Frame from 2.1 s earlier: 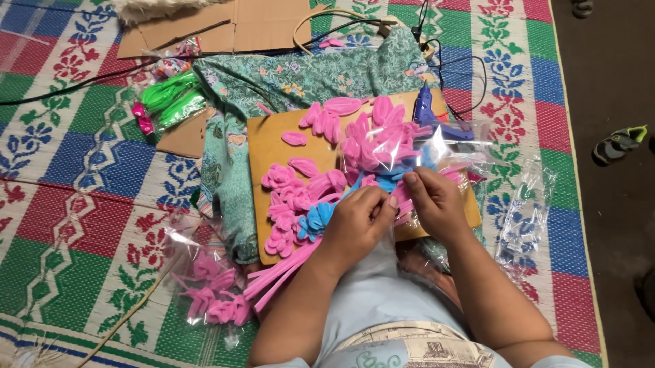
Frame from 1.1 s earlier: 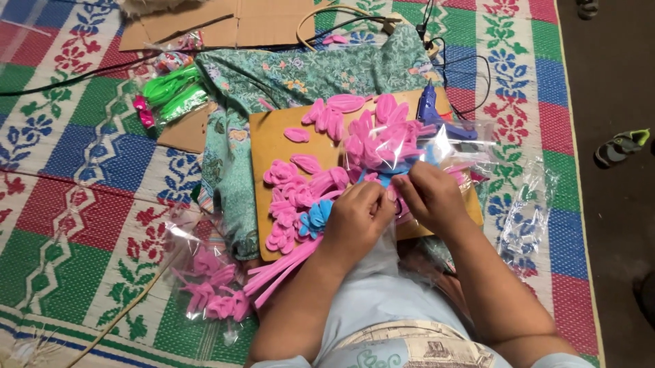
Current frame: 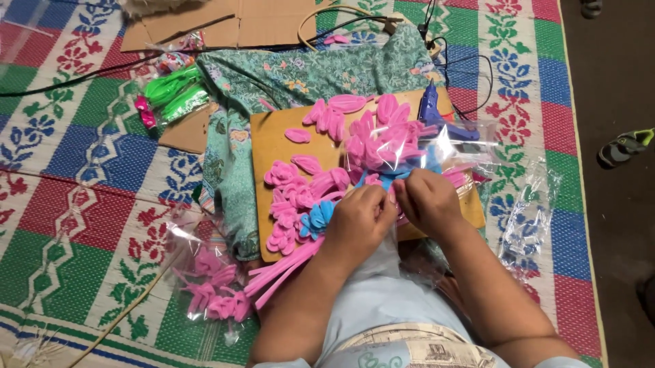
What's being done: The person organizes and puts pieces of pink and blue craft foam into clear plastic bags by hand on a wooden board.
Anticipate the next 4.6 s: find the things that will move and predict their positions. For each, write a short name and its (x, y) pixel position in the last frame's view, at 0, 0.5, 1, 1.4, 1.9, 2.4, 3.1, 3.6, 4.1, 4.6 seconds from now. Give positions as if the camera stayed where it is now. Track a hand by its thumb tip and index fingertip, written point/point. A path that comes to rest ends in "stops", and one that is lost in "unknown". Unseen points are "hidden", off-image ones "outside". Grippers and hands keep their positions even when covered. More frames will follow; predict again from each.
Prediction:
pink petal cluster: (394, 192) (392, 198) (383, 188) (375, 180) (366, 171) (386, 186) (383, 187) (393, 184) (387, 188) (394, 180)
pink looped petal: (298, 135) (298, 135) (303, 133) (304, 133) (387, 168) (392, 179) (383, 181) (394, 180) stops
left hand: (392, 197)/(383, 208) (391, 197)/(379, 206) (297, 144)/(300, 130) (292, 137)/(293, 129) (386, 177)/(381, 157) (385, 195)/(384, 197) (382, 189)/(378, 204) (385, 188)/(378, 207) (385, 187)/(378, 206) (385, 187)/(390, 201)
right hand: (394, 182)/(413, 197) (401, 190)/(392, 183) (403, 186)/(395, 177) (408, 179)/(399, 173) (409, 166)/(398, 172) (402, 166)/(401, 191) (387, 171)/(398, 192) (415, 170)/(408, 182) (386, 174)/(402, 189) (407, 170)/(402, 146)

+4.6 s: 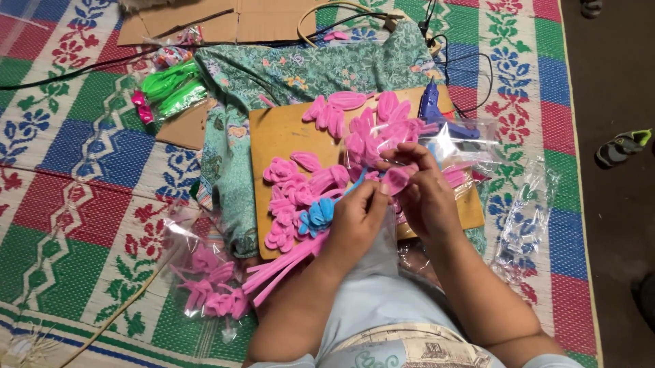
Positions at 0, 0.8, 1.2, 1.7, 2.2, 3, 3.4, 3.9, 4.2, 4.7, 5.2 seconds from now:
pink looped petal: (322, 118) (322, 118) (322, 118) (322, 118) (322, 118) (324, 102) (328, 105) (380, 164) (387, 168) (390, 173) (400, 179)
left hand: (386, 187)/(391, 202) (394, 194)/(382, 206) (399, 201)/(386, 211) (397, 195)/(383, 204) (396, 193)/(385, 202) (329, 114)/(328, 103) (333, 109)/(327, 103) (372, 163)/(366, 157) (379, 174)/(370, 162) (374, 181)/(375, 170) (391, 190)/(389, 182)
right hand: (408, 171)/(403, 147) (408, 194)/(391, 146) (408, 191)/(413, 151) (399, 184)/(410, 187) (404, 186)/(399, 174) (409, 171)/(399, 161) (404, 173)/(398, 160) (397, 165)/(390, 164) (395, 172)/(394, 166) (402, 175)/(404, 174) (395, 190)/(396, 184)

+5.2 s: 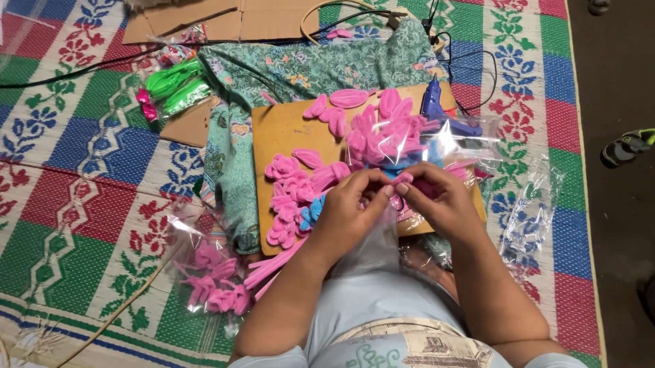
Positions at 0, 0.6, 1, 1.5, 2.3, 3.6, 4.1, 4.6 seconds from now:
pink petal cluster: (390, 189) (395, 188) (394, 185) (391, 183) (388, 184) (404, 180) (379, 190) (397, 193)
pink looped petal: (401, 180) (404, 181) (399, 178) (392, 177) (386, 179) (367, 162) (368, 161) hidden
left hand: (392, 191)/(391, 182) (389, 189)/(389, 184) (386, 189)/(385, 183) (394, 189)/(389, 179) (391, 186)/(388, 186) (371, 172)/(373, 178) (375, 172)/(374, 164) (402, 194)/(397, 184)
right hand: (397, 191)/(398, 184) (399, 190)/(400, 186) (398, 189)/(398, 187) (394, 191)/(394, 188) (394, 195)/(390, 192) (408, 174)/(401, 150) (383, 203)/(392, 148) (405, 169)/(405, 192)

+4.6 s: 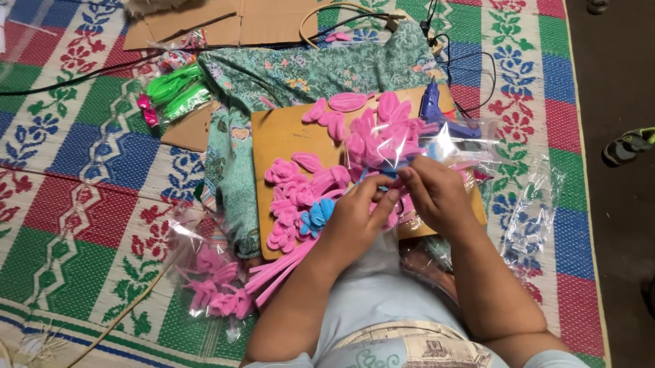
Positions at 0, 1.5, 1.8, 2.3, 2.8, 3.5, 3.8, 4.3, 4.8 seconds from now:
pink petal cluster: (394, 194) (389, 193) (397, 193) (392, 193) (374, 185) (378, 187) (376, 188) (386, 191) (388, 188)
left hand: (398, 196)/(394, 186) (390, 195)/(390, 204) (392, 198)/(389, 203) (390, 195)/(389, 200) (383, 186)/(376, 175) (376, 188)/(374, 170) (373, 187)/(372, 172) (382, 192)/(381, 176) (397, 198)/(394, 173)
right hand: (401, 170)/(403, 193) (391, 177)/(411, 197) (416, 183)/(419, 185) (392, 172)/(406, 187) (407, 179)/(402, 166) (395, 188)/(388, 180) (401, 182)/(398, 172) (392, 187)/(393, 173) (387, 194)/(394, 183)

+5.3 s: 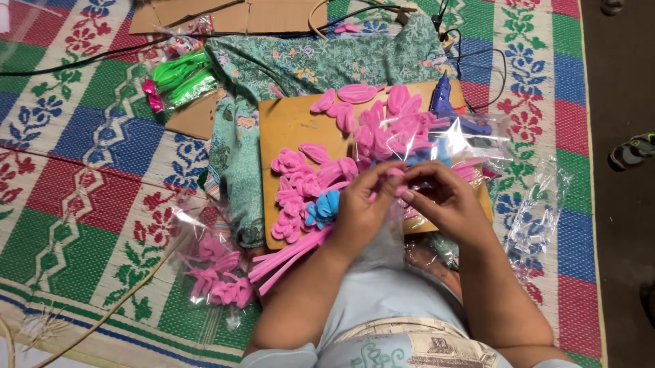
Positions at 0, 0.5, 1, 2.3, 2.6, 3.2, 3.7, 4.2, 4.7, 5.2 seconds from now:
pink petal cluster: (395, 184) hidden hidden (374, 194) (375, 194) (376, 193) (377, 195) (382, 195) (403, 193) (407, 189)
pink looped petal: (394, 176) (305, 137) (321, 151) (316, 149) stops
pink looped petal: (314, 152) hidden hidden (408, 182) (409, 181) (406, 176) (404, 176) (403, 179) (407, 188) (415, 184)
left hand: (400, 180)/(405, 167) (316, 139)/(323, 129) (307, 157)/(306, 151) (392, 189)/(393, 187) (393, 190)/(393, 187) (392, 186)/(392, 183) (395, 190)/(395, 187) (398, 189)/(398, 187) (405, 198)/(406, 195) (398, 188)/(400, 181)
right hand: (403, 198)/(406, 181) (414, 189)/(409, 180) (410, 186)/(406, 176) (400, 188)/(399, 190) (402, 190)/(402, 186) (403, 186)/(404, 180) (404, 184)/(404, 183) (404, 188)/(405, 191) (414, 175)/(409, 187) (448, 172)/(420, 186)

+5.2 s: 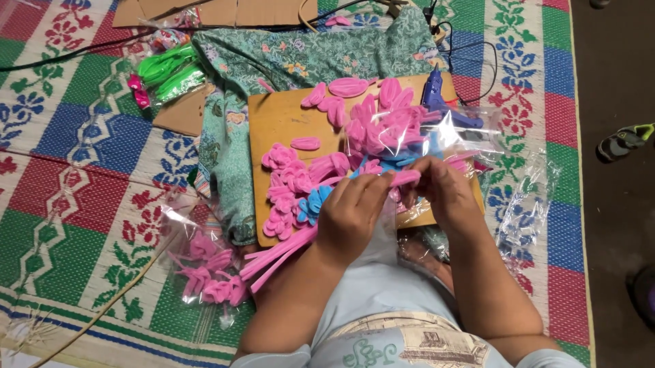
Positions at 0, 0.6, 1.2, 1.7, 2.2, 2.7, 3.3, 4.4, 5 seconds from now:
pink petal cluster: (397, 183) (398, 187) (396, 192) (393, 181) (388, 187) (393, 188) (396, 181) (376, 180) (386, 182)
pink looped petal: (405, 178) (405, 182) (398, 188) (395, 178) (394, 181) (393, 184) (400, 177) (394, 175) (394, 178)
left hand: (388, 182)/(390, 175) (397, 195)/(398, 197) (394, 192)/(392, 209) (385, 185)/(378, 205) (385, 186)/(378, 204) (389, 187)/(382, 195) (394, 185)/(391, 179) (369, 179)/(370, 141) (391, 183)/(400, 167)
right hand: (438, 164)/(410, 179) (420, 169)/(409, 191) (401, 164)/(407, 189) (430, 154)/(418, 175) (387, 172)/(408, 188) (399, 177)/(388, 173) (393, 183)/(397, 171) (391, 181)/(396, 168) (394, 187)/(398, 173)

